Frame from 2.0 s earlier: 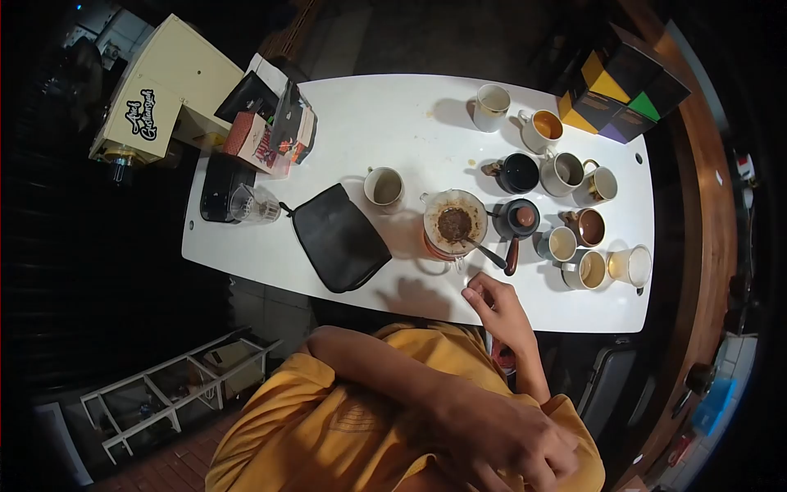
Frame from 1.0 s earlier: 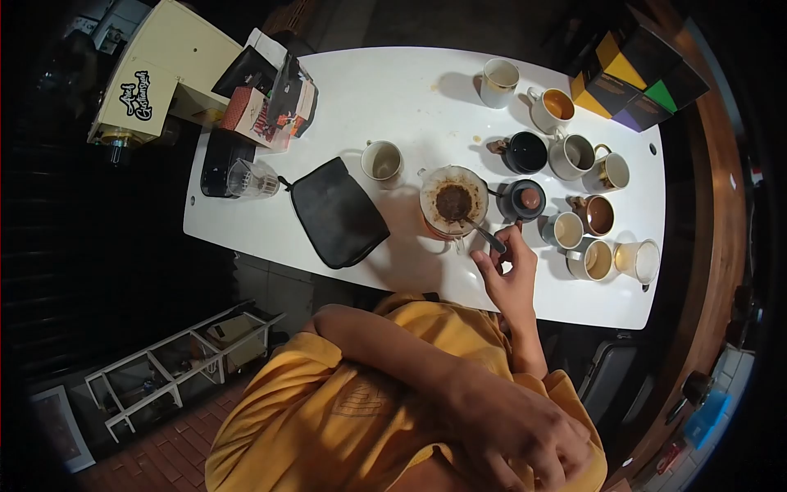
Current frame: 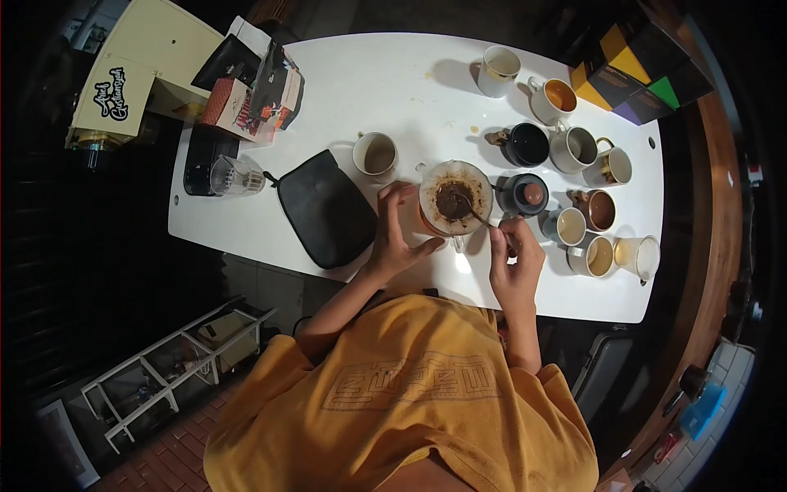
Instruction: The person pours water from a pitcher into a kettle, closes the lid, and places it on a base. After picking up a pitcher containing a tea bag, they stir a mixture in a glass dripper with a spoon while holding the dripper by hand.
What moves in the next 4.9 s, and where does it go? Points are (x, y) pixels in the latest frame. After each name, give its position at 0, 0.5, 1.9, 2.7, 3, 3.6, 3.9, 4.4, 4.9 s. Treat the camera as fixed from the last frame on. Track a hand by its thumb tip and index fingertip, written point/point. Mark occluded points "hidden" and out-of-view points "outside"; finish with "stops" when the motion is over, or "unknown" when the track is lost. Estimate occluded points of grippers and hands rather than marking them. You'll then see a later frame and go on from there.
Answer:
left hand: (447, 242)/(410, 185) (449, 235)/(424, 184) (447, 228)/(440, 195) stops
right hand: (491, 229)/(500, 237) (488, 228)/(497, 228) (505, 208)/(502, 224) (487, 237)/(494, 236) (487, 235)/(496, 236) (489, 222)/(498, 231) (500, 225)/(507, 229) (481, 231)/(489, 231) (478, 222)/(489, 224)

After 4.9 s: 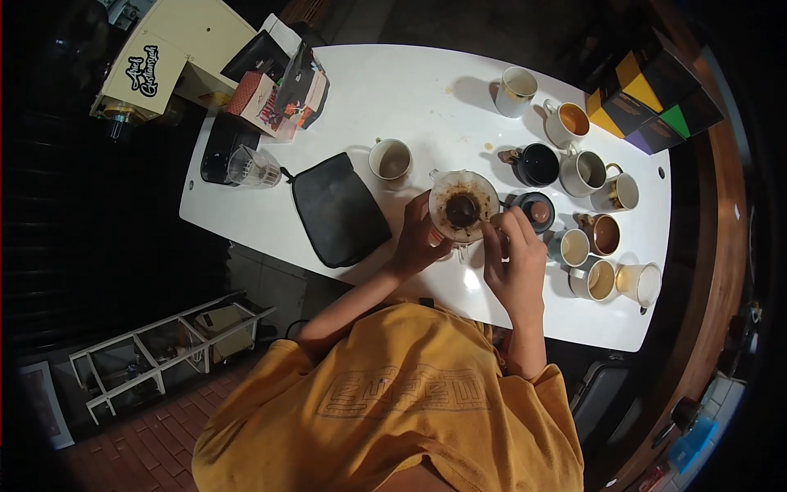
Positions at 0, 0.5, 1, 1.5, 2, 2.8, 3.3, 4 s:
metal spoon: (481, 221) (483, 223) (476, 224) (486, 234) (495, 212) (498, 215) (495, 217) (474, 223)
right hand: (483, 230)/(494, 233) (491, 228)/(499, 230) (487, 234)/(493, 234) (492, 244)/(506, 235) (500, 217)/(514, 209) (525, 209)/(528, 217) (526, 225)/(517, 224) (485, 234)/(482, 227)

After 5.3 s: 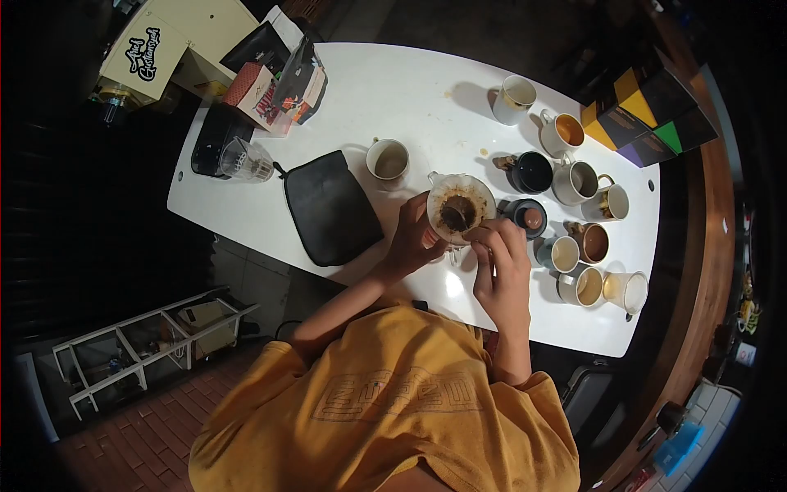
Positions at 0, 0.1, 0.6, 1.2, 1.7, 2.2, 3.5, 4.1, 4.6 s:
right hand: (476, 247)/(472, 238) (480, 243)/(475, 235) (491, 245)/(488, 235) (486, 250)/(479, 243) (481, 247)/(476, 238) (482, 251)/(474, 237) (474, 253)/(468, 241) (476, 237)/(478, 228) (465, 238)/(466, 226)

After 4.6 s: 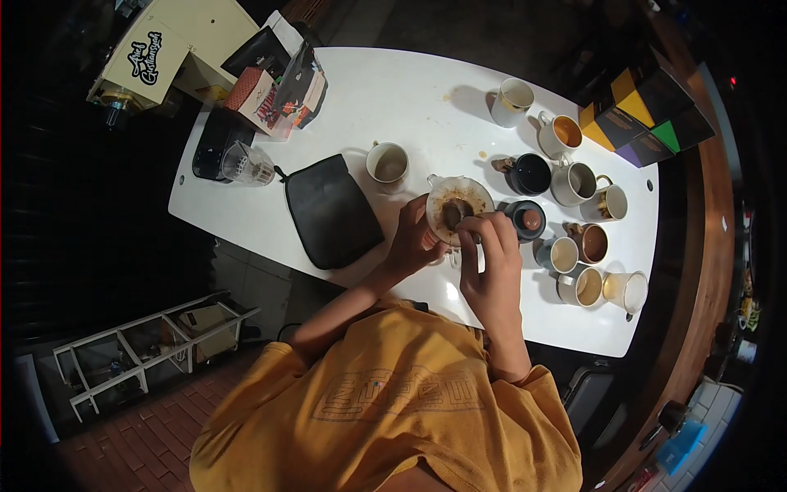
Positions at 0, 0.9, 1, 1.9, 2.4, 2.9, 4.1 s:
metal spoon: (460, 215) (471, 226) (476, 227) (474, 225) (472, 228) (474, 230) (466, 228)
right hand: (464, 239)/(465, 227) (481, 252)/(477, 244) (486, 251)/(483, 243) (492, 250)/(488, 244) (485, 247)/(482, 241) (486, 250)/(484, 241) (479, 261)/(475, 251)

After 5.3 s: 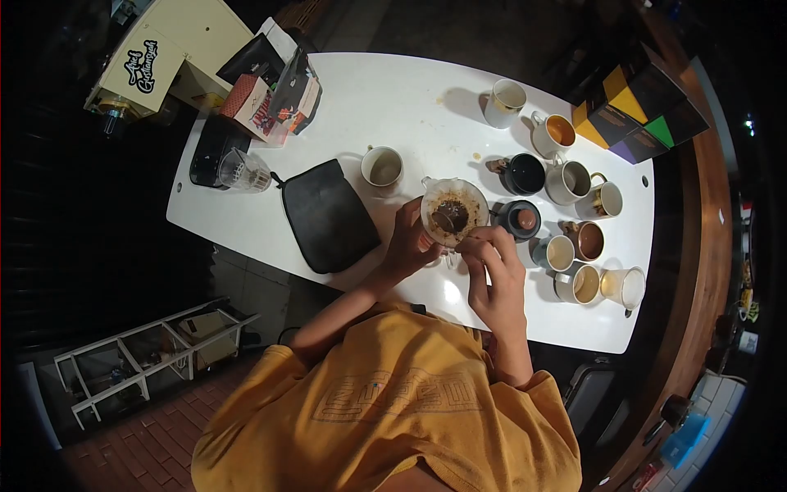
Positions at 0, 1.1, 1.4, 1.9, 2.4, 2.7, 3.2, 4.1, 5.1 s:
metal spoon: (453, 228) (465, 225) (471, 225) (461, 227) (468, 233) (470, 232) (456, 241) (451, 237) (454, 228)
right hand: (467, 258)/(462, 246) (479, 247)/(476, 238) (486, 240)/(483, 234) (476, 252)/(473, 243) (479, 272)/(470, 257) (479, 265)/(474, 252) (466, 267)/(461, 260) (454, 273)/(453, 263) (468, 255)/(460, 248)

